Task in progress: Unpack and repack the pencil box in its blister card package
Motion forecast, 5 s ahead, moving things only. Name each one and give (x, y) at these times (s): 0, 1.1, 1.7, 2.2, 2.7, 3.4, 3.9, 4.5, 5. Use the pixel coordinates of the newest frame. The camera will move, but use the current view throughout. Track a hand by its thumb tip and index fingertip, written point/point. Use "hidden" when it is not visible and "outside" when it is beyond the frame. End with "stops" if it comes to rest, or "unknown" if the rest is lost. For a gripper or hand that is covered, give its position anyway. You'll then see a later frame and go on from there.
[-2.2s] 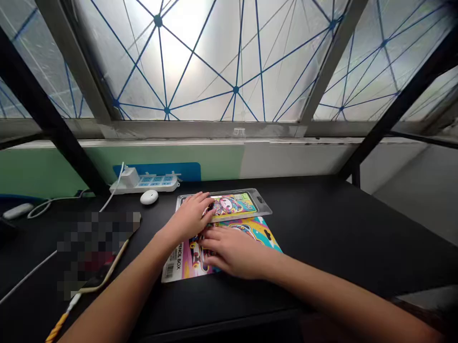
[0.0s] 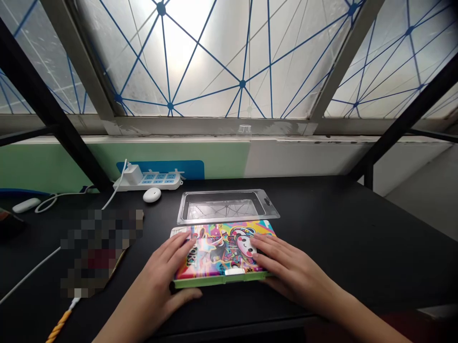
colorful cartoon pencil box: (223, 259) (231, 254) (225, 250) (220, 249) (217, 250) (224, 249) (227, 189) (219, 205) (215, 201)
printed cardboard backing card: (225, 233) (225, 233) (225, 233) (225, 233) (225, 233) (225, 233) (225, 233) (225, 233) (226, 252)
clear plastic blister tray: (227, 207) (227, 207) (227, 207) (227, 207) (227, 207) (227, 207) (227, 207) (227, 207) (217, 203)
left hand: (192, 282)/(197, 241) (191, 273)/(186, 238) (190, 268)/(183, 228) (187, 264)/(174, 221) (168, 246)/(179, 232) (170, 254)/(170, 226) (205, 206)/(194, 181) (201, 207)/(198, 192) (221, 203)/(215, 189)
right hand: (266, 278)/(251, 258) (272, 266)/(263, 240) (234, 239)/(237, 233) (223, 233)/(226, 233) (240, 291)/(243, 276) (266, 257)/(264, 224) (260, 204)/(261, 182) (249, 213)/(240, 207) (224, 246)/(231, 228)

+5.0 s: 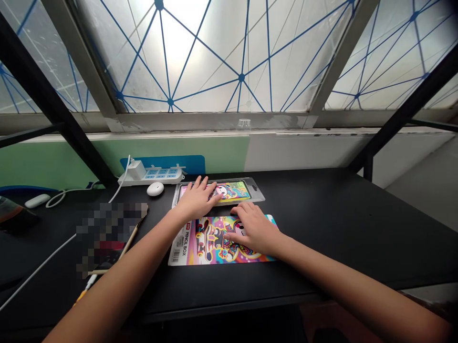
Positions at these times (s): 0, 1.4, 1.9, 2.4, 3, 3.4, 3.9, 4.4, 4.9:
colorful cartoon pencil box: (216, 193) (206, 209) (207, 211) (232, 218) (229, 209) (227, 204) (225, 197) (222, 204) (224, 198)
printed cardboard backing card: (227, 239) (296, 215) (293, 216) (289, 219) (239, 217) (227, 214) (225, 204) (219, 212) (221, 183)
clear plastic blister tray: (218, 193) (206, 211) (209, 212) (235, 219) (236, 225) (231, 221) (225, 194) (221, 202) (223, 195)
left hand: (222, 195)/(216, 182) (221, 204)/(218, 197) (223, 202)/(221, 196) (216, 183)/(218, 184) (203, 176)/(212, 184) (219, 199)/(217, 192) (218, 202)/(218, 200) (221, 214)/(216, 192) (226, 211)/(223, 179)
right hand: (225, 234)/(231, 218) (263, 199)/(272, 203) (256, 198)/(263, 202) (255, 199)/(261, 205) (212, 209)/(224, 207) (226, 207)/(234, 202) (236, 203)/(235, 202) (232, 216)/(234, 215) (235, 207)/(240, 176)

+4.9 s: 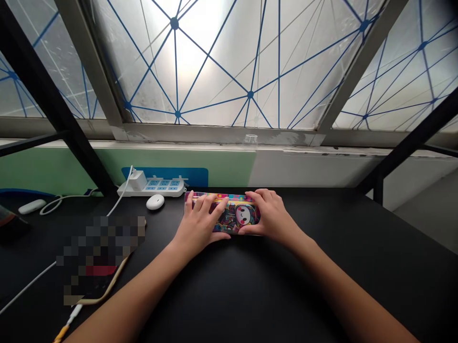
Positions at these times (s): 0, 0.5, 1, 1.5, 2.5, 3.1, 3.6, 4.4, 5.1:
colorful cartoon pencil box: (227, 217) (228, 221) hidden hidden (219, 215) (222, 211) (222, 211) (220, 211) (236, 261)
printed cardboard backing card: (227, 210) (233, 213) (236, 223) (233, 226) (299, 228) (256, 294) (232, 260) (235, 256) (235, 256)
clear plastic blister tray: (227, 216) (231, 221) (234, 230) (229, 229) (220, 222) (227, 214) stops
left hand: (229, 233)/(227, 198) (219, 227)/(216, 216) (229, 238)/(217, 203) (226, 224)/(215, 202) (213, 219)/(208, 201) (209, 211)/(208, 200) (210, 211)/(207, 199) (212, 213)/(206, 188) (206, 291)/(204, 247)
right hand: (239, 229)/(245, 195) (243, 229)/(240, 215) (227, 249)/(222, 212) (248, 254)/(235, 217) (289, 232)/(261, 213) (228, 296)/(209, 269) (214, 242)/(217, 245) (239, 217)/(241, 199) (278, 270)/(266, 262)

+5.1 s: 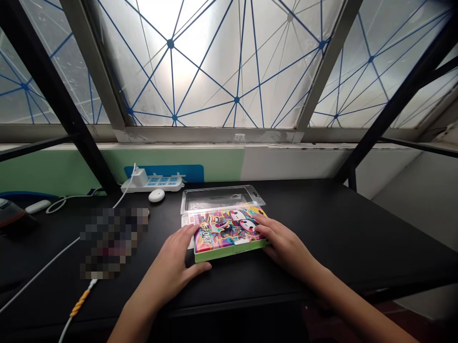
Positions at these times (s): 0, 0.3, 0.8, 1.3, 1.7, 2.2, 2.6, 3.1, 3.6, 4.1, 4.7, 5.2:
colorful cartoon pencil box: (230, 235) (229, 234) (234, 239) (231, 227) (226, 233) (224, 231) (223, 230) (222, 230) (223, 234) (225, 232) (220, 197) (219, 198)
left hand: (205, 260)/(202, 226) (201, 256)/(197, 221) (201, 258)/(189, 215) (196, 239)/(196, 226) (193, 233)/(189, 222) (201, 248)/(188, 215) (200, 249)/(189, 217) (188, 252)/(187, 220) (188, 242)/(184, 221) (187, 239)/(180, 213) (203, 205)/(196, 194) (223, 200)/(216, 187)
right hand: (264, 239)/(254, 233) (257, 247)/(252, 221) (262, 205)/(256, 205) (257, 233)/(257, 214) (251, 217)/(257, 218) (218, 219)/(224, 218) (220, 217)/(224, 217) (234, 237)/(238, 233) (264, 251)/(254, 219) (260, 239)/(257, 213) (243, 200)/(240, 189) (224, 257)/(212, 228)

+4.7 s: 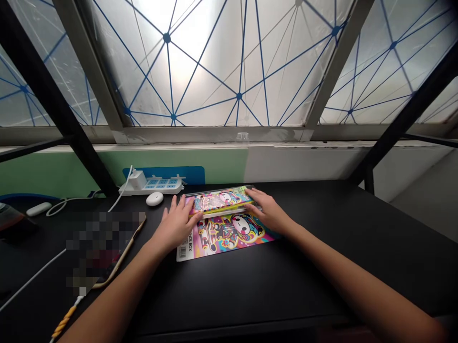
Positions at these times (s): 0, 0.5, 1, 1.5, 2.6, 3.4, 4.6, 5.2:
colorful cartoon pencil box: (220, 201) (220, 202) (205, 201) (204, 202) (201, 215) (202, 216) (220, 224) hidden
printed cardboard backing card: (228, 234) (229, 226) (229, 223) (238, 238) (278, 224) (290, 221) (277, 227) (223, 212)
clear plastic blister tray: (221, 203) (222, 202) (206, 201) (205, 201) (202, 216) (204, 216) (221, 224) (221, 220)
left hand: (202, 211)/(194, 198) (223, 205)/(216, 190) (208, 204)/(205, 196) (210, 202)/(205, 199) (213, 206)/(211, 199) (216, 206)/(214, 200) (185, 178)/(195, 186) (197, 184)/(200, 193)
right hand: (246, 206)/(242, 193) (223, 272)/(211, 236) (225, 249)/(220, 234) (232, 233)/(238, 226) (257, 206)/(266, 213) (259, 205)/(268, 210) (260, 212)/(261, 209) (201, 208)/(201, 196)

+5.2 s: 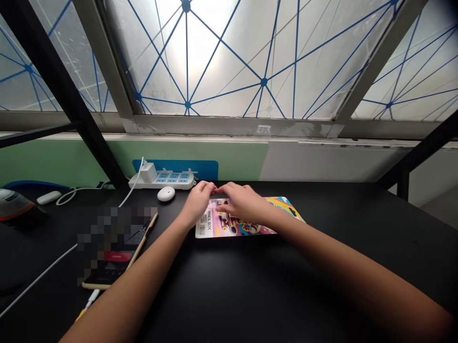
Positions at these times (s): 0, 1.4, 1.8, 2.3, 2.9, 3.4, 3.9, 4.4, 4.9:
colorful cartoon pencil box: hidden (242, 214) (242, 208) (243, 210) (239, 211) (235, 211) (232, 211) (229, 210) (229, 208)
printed cardboard backing card: (249, 216) (245, 223) (242, 201) (243, 203) (237, 203) (238, 209) (266, 208) (291, 213) (299, 215)
clear plastic blister tray: (243, 224) (242, 213) (242, 207) (243, 209) (239, 211) (237, 216) (231, 214) (230, 212) (231, 210)
left hand: (216, 182)/(218, 191) (241, 218)/(229, 202) (246, 217)/(235, 193) (248, 217)/(232, 200) (243, 220)/(237, 208) (248, 223)/(232, 195) (249, 225)/(235, 196) (246, 221)/(234, 197) (238, 216)/(232, 195)
right hand: (218, 208)/(218, 194) (258, 224)/(257, 212) (259, 225)/(261, 188) (260, 205)/(261, 193) (259, 221)/(255, 210) (245, 241)/(234, 209) (268, 217)/(263, 211) (271, 222)/(260, 212) (256, 232)/(245, 201)

